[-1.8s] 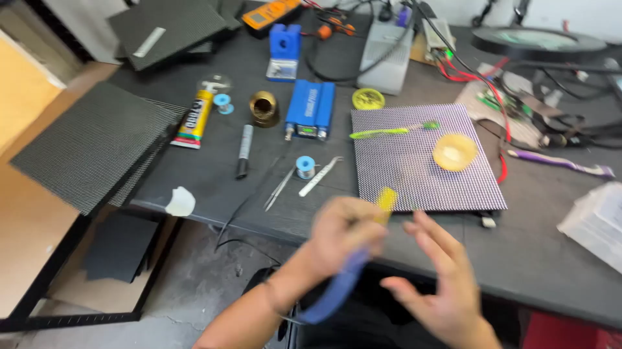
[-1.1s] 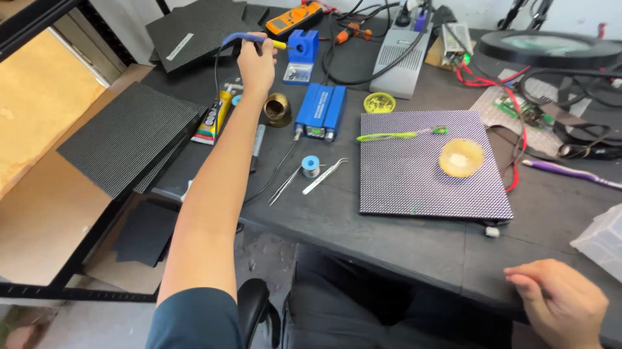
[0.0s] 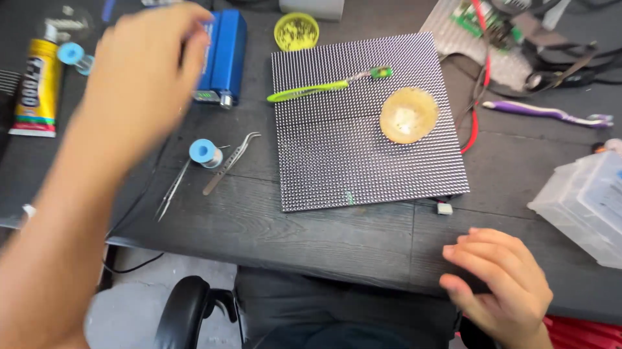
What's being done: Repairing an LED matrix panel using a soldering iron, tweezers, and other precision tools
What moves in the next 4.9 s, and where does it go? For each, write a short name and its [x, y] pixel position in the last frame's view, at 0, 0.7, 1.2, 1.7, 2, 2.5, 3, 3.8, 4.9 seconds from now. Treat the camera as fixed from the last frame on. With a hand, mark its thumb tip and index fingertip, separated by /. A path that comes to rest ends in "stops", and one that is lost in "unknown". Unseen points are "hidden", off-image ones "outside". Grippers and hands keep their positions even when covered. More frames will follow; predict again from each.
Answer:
black tweezers: hidden [307, 176] [309, 185] [308, 189] [308, 189] [308, 187] [308, 187] [284, 190] hidden
left hand: [201, 37]/[207, 23] [309, 184]/[319, 179] [310, 185]/[317, 184] [308, 186]/[318, 185] [308, 187]/[319, 184] [309, 186]/[318, 183] [308, 189]/[318, 184] [297, 204]/[313, 191] [273, 193]/[280, 168]
right hand: [445, 278]/[449, 255] [345, 256]/[351, 215] [346, 255]/[351, 222] [347, 255]/[350, 224] [347, 257]/[349, 226] [346, 258]/[349, 224] [345, 259]/[348, 221] [342, 267]/[348, 212] [411, 289]/[421, 280]

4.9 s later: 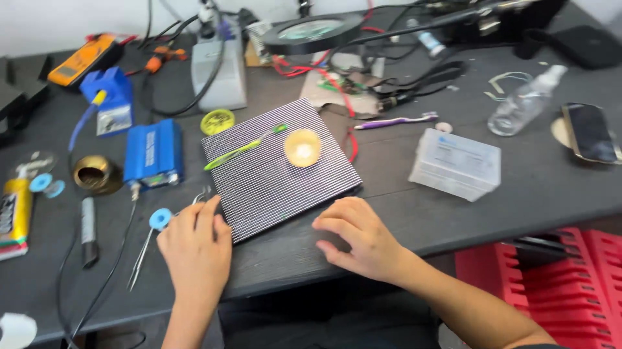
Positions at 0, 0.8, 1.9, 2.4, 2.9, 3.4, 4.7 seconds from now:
clear plastic parts box: [456, 164] [448, 166] [463, 152] [463, 152] [463, 152] [463, 152] [474, 160]
left hand: [218, 220]/[217, 199] [218, 223]/[218, 204] [204, 226]/[201, 232] [212, 222]/[212, 227] [268, 203]/[269, 195] [444, 92]/[439, 94] [468, 188]/[487, 130]
right hand: [319, 239]/[318, 226] [457, 197]/[469, 146] [383, 226]/[373, 203] [382, 220]/[377, 202] [394, 221]/[394, 203] [407, 226]/[405, 209] [487, 183]/[519, 127]

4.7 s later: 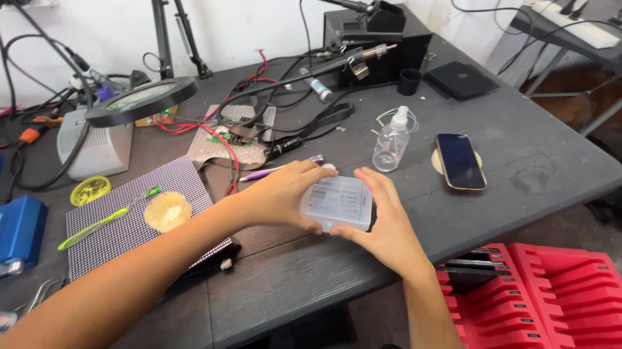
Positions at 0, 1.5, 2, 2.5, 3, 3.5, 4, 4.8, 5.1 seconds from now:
clear plastic parts box: [337, 204] [296, 249] [333, 226] [350, 207] [343, 208] [367, 200] stops
left hand: [320, 237]/[335, 175] [267, 249]/[270, 220] [307, 236]/[308, 220] [356, 113]/[354, 113] [356, 108]/[358, 106] [300, 217]/[292, 203] [122, 332]/[134, 330] [132, 321]/[136, 319] [129, 322]/[138, 318]
right hand: [330, 232]/[356, 171] [294, 278]/[303, 204] [329, 247]/[334, 206] [352, 218]/[357, 190] [350, 216]/[354, 190] [342, 222]/[359, 194] [149, 333]/[148, 319] [147, 323]/[153, 311] [145, 322]/[151, 313]

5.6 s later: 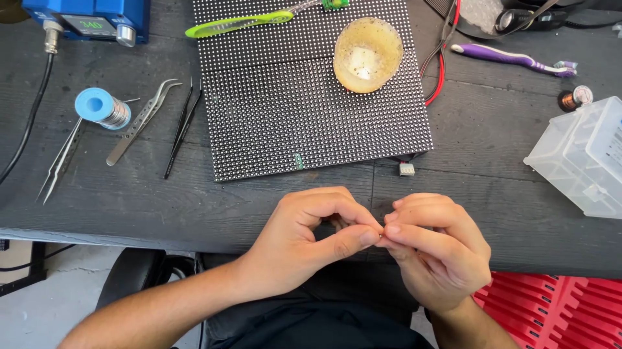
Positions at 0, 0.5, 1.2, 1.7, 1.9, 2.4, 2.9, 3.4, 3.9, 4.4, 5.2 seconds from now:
straight silver tweezers: [60, 160] [60, 160] [60, 160] [60, 160] [60, 160] [60, 160] [60, 160] [61, 153] [62, 146] outside [316, 225]
left hand: [373, 234]/[378, 235] [371, 230]/[377, 234] [370, 229]/[376, 230] [369, 229]/[375, 229] [368, 229]/[374, 229] [369, 231]/[377, 229] [361, 268]/[374, 251] [115, 144]/[94, 146] [37, 166]/[3, 162] outside [332, 225]/[323, 224]
right hand: [383, 239]/[394, 231] [381, 239]/[391, 231] [383, 235]/[390, 229] [381, 236]/[390, 224] [381, 234]/[389, 226] [380, 232]/[389, 227] [395, 232]/[408, 234] [394, 228]/[402, 244] [390, 223]/[400, 239] [380, 223]/[431, 199] [380, 228]/[425, 190]

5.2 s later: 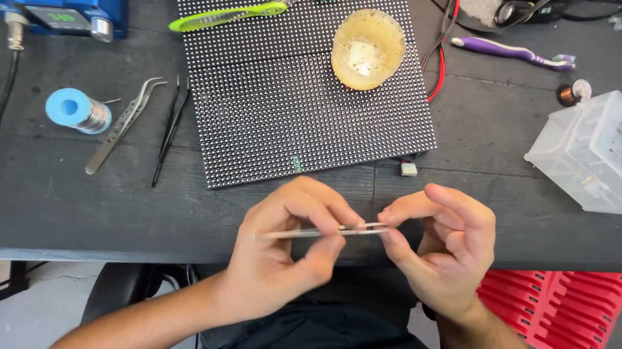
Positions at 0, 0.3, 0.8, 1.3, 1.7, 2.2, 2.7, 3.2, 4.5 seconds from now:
straight silver tweezers: [321, 232] [316, 244] [318, 244] [317, 243] [318, 242] [319, 242] [317, 247] [314, 249] [312, 252]
left hand: [340, 233]/[331, 233] [350, 241]/[330, 243] [350, 242]/[332, 244] [348, 238]/[331, 241] [351, 238]/[334, 241] [349, 237]/[334, 241] [348, 240]/[331, 239] [347, 239]/[327, 241] [347, 239]/[327, 246]
right hand: [386, 232]/[434, 191] [385, 226]/[436, 193] [382, 228]/[430, 195] [379, 227]/[428, 191] [383, 230]/[423, 182] [384, 232]/[420, 182] [385, 232]/[424, 183] [382, 235]/[418, 187] [381, 239]/[415, 187]

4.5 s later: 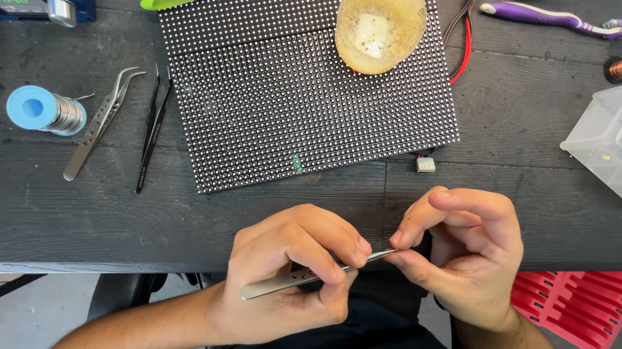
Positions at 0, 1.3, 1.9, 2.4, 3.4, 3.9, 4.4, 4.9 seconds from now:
left hand: [358, 265]/[334, 281] [354, 275]/[332, 292] [357, 282]/[335, 297] [355, 277]/[333, 290] [359, 270]/[331, 286] [359, 270]/[331, 286] [360, 272]/[335, 288] [358, 276]/[335, 288]
right hand: [397, 258]/[439, 200] [394, 261]/[397, 234] [402, 256]/[405, 245] [399, 256]/[404, 246] stops

